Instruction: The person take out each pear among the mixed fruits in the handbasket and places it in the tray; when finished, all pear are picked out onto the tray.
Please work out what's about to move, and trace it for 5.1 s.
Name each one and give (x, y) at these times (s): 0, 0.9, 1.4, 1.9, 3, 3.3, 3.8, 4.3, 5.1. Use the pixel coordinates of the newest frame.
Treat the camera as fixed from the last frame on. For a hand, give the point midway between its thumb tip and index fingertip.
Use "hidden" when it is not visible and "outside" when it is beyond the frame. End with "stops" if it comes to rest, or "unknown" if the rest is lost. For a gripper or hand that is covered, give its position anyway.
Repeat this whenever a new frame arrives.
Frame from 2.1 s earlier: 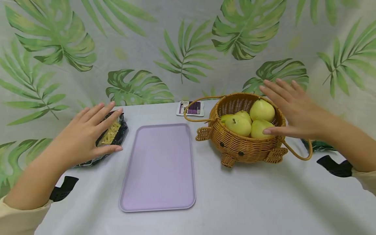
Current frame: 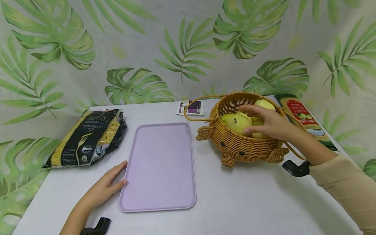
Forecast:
yellow-green pear: (239, 125) (239, 125) (239, 125) (239, 125) (243, 121) (243, 120) (230, 117) (185, 126) (158, 134)
right hand: (243, 121) (240, 122) (236, 122) (236, 122) (242, 116) (241, 115) (231, 111) (186, 120) (159, 127)

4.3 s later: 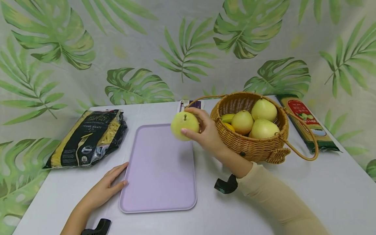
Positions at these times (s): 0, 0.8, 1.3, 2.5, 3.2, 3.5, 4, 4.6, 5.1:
yellow-green pear: (185, 126) (158, 134) (154, 136) (151, 135) stops
right hand: (186, 120) (160, 127) (156, 130) (158, 127) (225, 118) (250, 113) (263, 115) stops

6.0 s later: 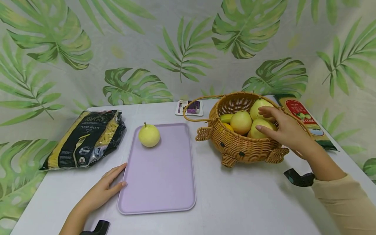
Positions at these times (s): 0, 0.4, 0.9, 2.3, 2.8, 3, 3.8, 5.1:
yellow-green pear: (262, 130) (262, 130) (262, 130) (258, 124) (253, 119) (244, 118) (178, 124) (171, 132)
right hand: (259, 119) (258, 121) (257, 121) (256, 118) (251, 115) (243, 116) (178, 118) (168, 125)

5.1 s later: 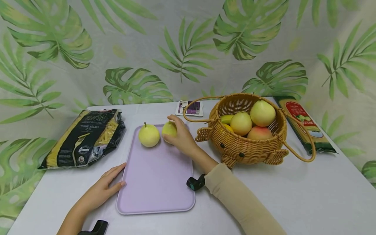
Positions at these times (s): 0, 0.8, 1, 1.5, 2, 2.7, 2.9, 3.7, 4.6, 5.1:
right hand: (168, 125) (225, 115) (242, 110) (272, 98) (273, 97) (270, 99) (269, 100) (266, 103) (262, 107) (261, 107)

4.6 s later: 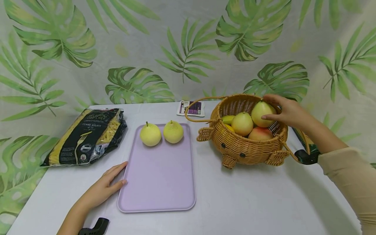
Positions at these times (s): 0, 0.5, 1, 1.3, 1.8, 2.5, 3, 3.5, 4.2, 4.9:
yellow-green pear: (264, 114) (264, 114) (264, 114) (263, 114) (264, 115) (264, 113) (261, 105) (213, 124) (153, 152) (149, 159)
right hand: (264, 108) (262, 108) (262, 109) (261, 110) (261, 111) (262, 110) (259, 103) (212, 122) (152, 148) (148, 156)

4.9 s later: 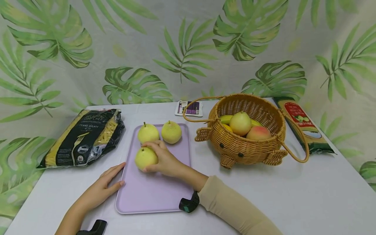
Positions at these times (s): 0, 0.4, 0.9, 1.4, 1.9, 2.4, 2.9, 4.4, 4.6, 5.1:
right hand: (146, 157) (144, 155) (154, 144) (210, 134) (256, 105) (255, 100) (251, 108) (245, 111) stops

